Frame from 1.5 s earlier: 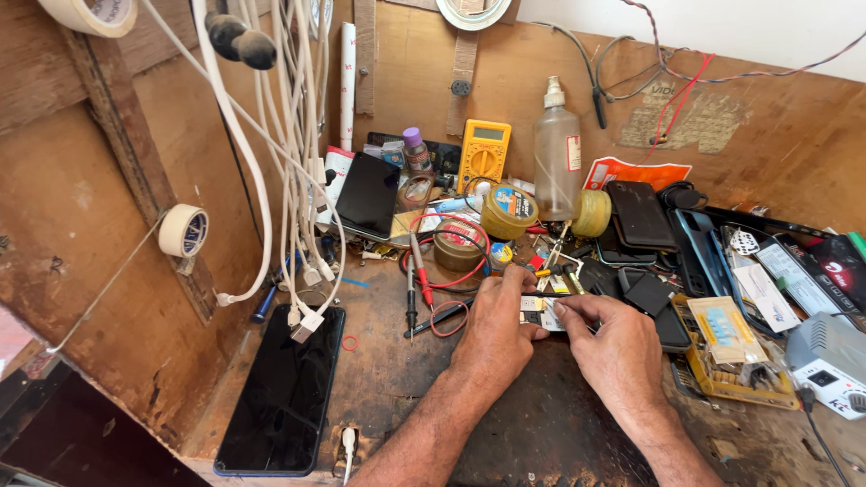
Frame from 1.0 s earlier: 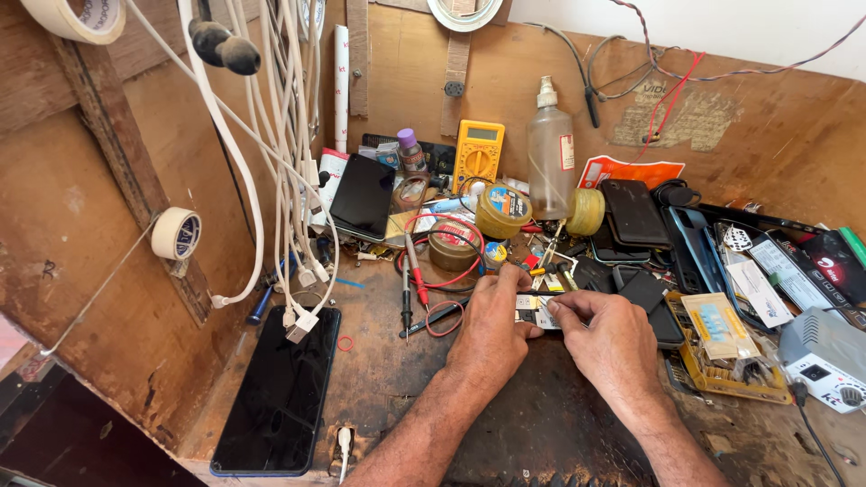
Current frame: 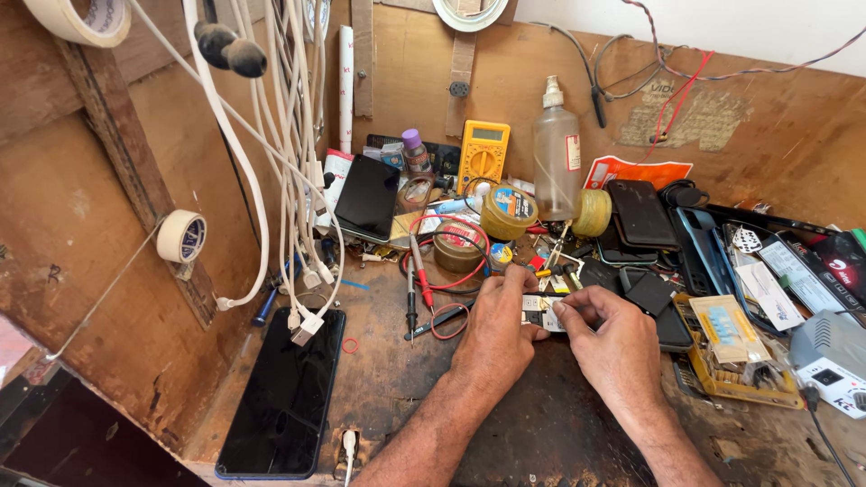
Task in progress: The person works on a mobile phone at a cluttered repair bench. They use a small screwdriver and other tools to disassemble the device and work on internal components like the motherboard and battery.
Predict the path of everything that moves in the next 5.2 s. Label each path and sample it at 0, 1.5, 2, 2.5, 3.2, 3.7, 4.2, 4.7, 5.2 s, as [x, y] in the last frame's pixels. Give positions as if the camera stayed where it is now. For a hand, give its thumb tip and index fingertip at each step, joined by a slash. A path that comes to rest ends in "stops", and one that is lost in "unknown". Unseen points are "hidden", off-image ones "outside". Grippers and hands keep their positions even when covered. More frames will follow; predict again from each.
right hand: [560, 308]/[567, 308] [557, 316]/[565, 321] [559, 319]/[567, 326] [560, 309]/[569, 316] [556, 309]/[565, 314] [555, 309]/[563, 318] [555, 314]/[564, 324] stops

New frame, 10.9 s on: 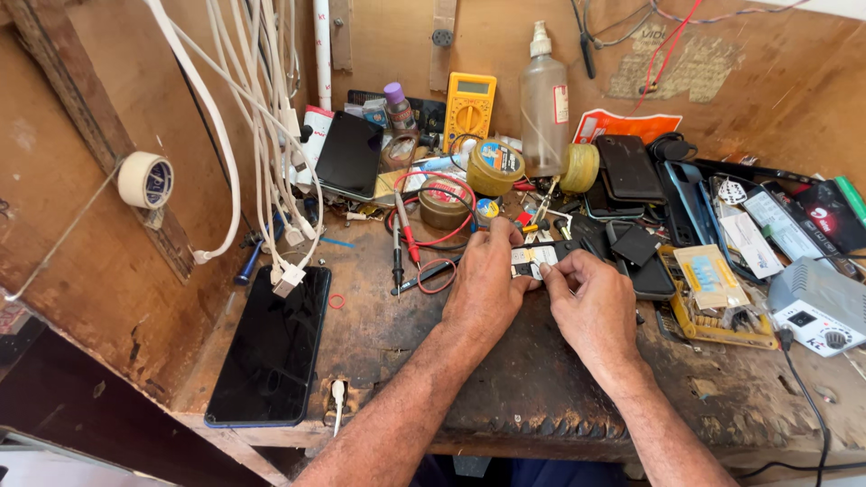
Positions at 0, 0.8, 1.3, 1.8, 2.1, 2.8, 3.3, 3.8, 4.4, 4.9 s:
small black phone with white label and no back cover: [533, 261] [532, 262] [532, 262] [537, 262] [535, 262] [536, 265] [522, 248] [509, 244] [513, 257] [517, 252]
dark metal tweezers: [540, 268] [540, 270] [540, 269] [568, 253] [547, 265] [604, 246] [618, 247] [589, 238] [604, 265] [616, 289]
left hand: [530, 282]/[512, 238] [534, 281]/[511, 238] [533, 281]/[513, 237] [531, 284]/[515, 237] [531, 285]/[516, 237] [529, 291]/[522, 234] [520, 248]/[505, 237] [507, 239]/[497, 227] [511, 250]/[503, 241] [513, 241]/[514, 235]
right hand: [544, 270]/[553, 280] [545, 271]/[554, 282] [545, 272]/[554, 282] [574, 261]/[577, 268] [551, 268]/[559, 277] [608, 258]/[611, 264] [606, 267]/[616, 263] [594, 256]/[598, 242] [542, 254]/[563, 254] [614, 234]/[619, 229]

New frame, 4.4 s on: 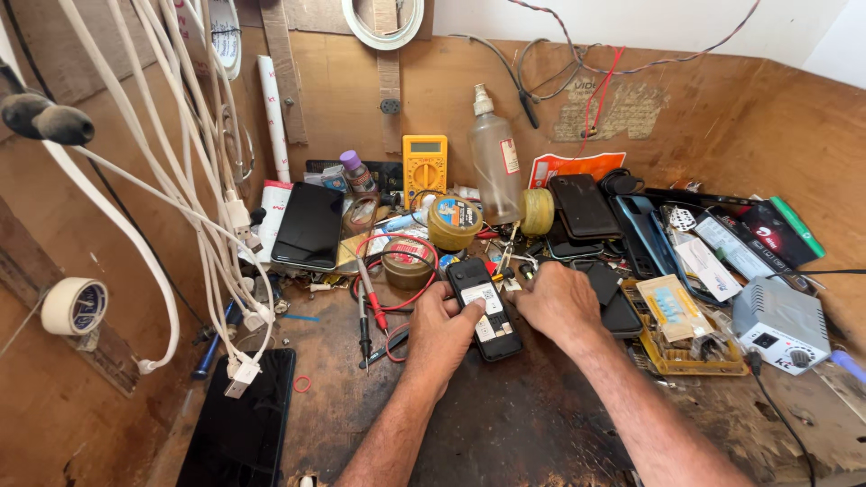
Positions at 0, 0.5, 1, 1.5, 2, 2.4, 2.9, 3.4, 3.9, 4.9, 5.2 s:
small black phone with white label and no back cover: [483, 308] [486, 304] [484, 302] [494, 309] [494, 312] [493, 313] [488, 312] [494, 315] [493, 314] [498, 321] [500, 320]
dark metal tweezers: [572, 307] [588, 330] hidden hidden hidden hidden hidden hidden hidden hidden hidden
metal pry tool with white, yellow and blue handle: hidden [555, 272] [537, 328] [555, 306] [543, 306] [541, 309] [537, 309] [532, 309] [534, 312] [537, 318] [547, 324]
left hand: [479, 303]/[472, 293] [480, 294]/[481, 287] [482, 288]/[487, 283] [484, 291]/[486, 283] [486, 303]/[474, 265] [486, 305]/[474, 265] [487, 303]/[475, 264] [487, 304]/[479, 266] [488, 305]/[479, 266] [489, 307]/[484, 271] [490, 307]/[485, 271]
right hand: [512, 300]/[533, 297] [577, 276]/[581, 269] [553, 338]/[552, 329] [551, 308]/[544, 301] [530, 300]/[536, 296] [521, 307]/[525, 289] [516, 304]/[518, 289] [523, 299]/[522, 287] [518, 295]/[514, 280] [522, 297]/[521, 292] [532, 302]/[527, 297]

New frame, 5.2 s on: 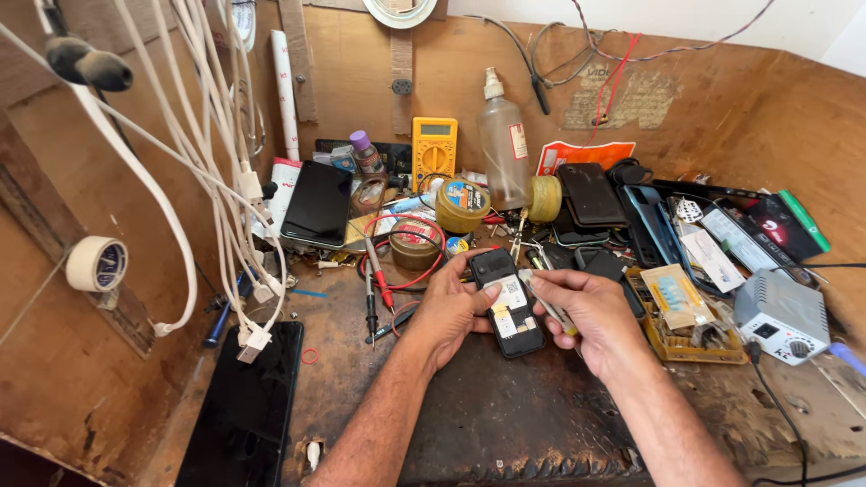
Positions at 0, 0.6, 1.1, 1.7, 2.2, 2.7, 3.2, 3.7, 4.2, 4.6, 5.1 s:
small black phone with white label and no back cover: [506, 302] [501, 298] [500, 295] [497, 295] [499, 293] [493, 292] [499, 295] [491, 299] [523, 296] [492, 296] [496, 311]
metal pry tool with white, yellow and blue handle: [552, 307] [553, 305] [545, 306] [552, 324] [546, 306] [550, 316] [554, 325] [579, 322] [598, 334] [566, 356] [550, 301]
left hand: [497, 288]/[492, 253] [497, 291]/[492, 262] [496, 291]/[489, 260] [493, 288]/[489, 258] [493, 287]/[489, 258] [490, 286]/[484, 257] [491, 287]/[487, 258] [494, 287]/[499, 259] [492, 259]/[516, 279] [432, 242]/[476, 253] [449, 244]/[484, 260]
right hand: [538, 284]/[533, 280] [545, 305]/[544, 290] [537, 305]/[542, 293] [535, 302]/[531, 301] [539, 307]/[539, 294] [525, 301]/[532, 288] [535, 302]/[531, 300] [564, 278]/[565, 300] [565, 287]/[565, 307] [521, 317]/[526, 334] [543, 298]/[535, 292]

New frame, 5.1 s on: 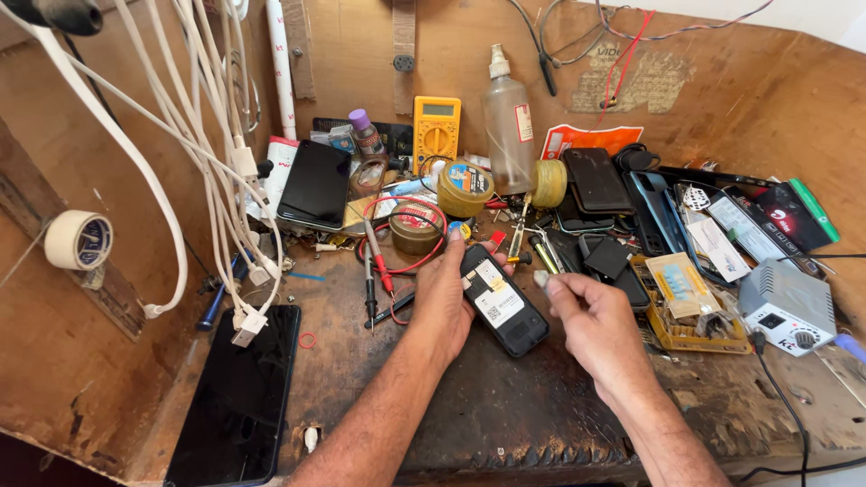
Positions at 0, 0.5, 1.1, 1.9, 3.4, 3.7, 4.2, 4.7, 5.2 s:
metal pry tool with white, yellow and blue handle: [556, 289] [542, 290] [532, 283] [519, 274] [529, 287] [538, 290] [537, 292] [528, 288] [529, 289]
left hand: [453, 230]/[489, 247] [455, 230]/[487, 247] [444, 231]/[484, 251] [436, 230]/[480, 249] stops
right hand: [549, 287]/[541, 280] [530, 290]/[528, 272] [518, 292]/[520, 277] [516, 275]/[523, 264] [501, 266]/[498, 265] [531, 281]/[530, 273] [526, 291]/[527, 278] [524, 294]/[524, 281] [519, 289]/[518, 279]

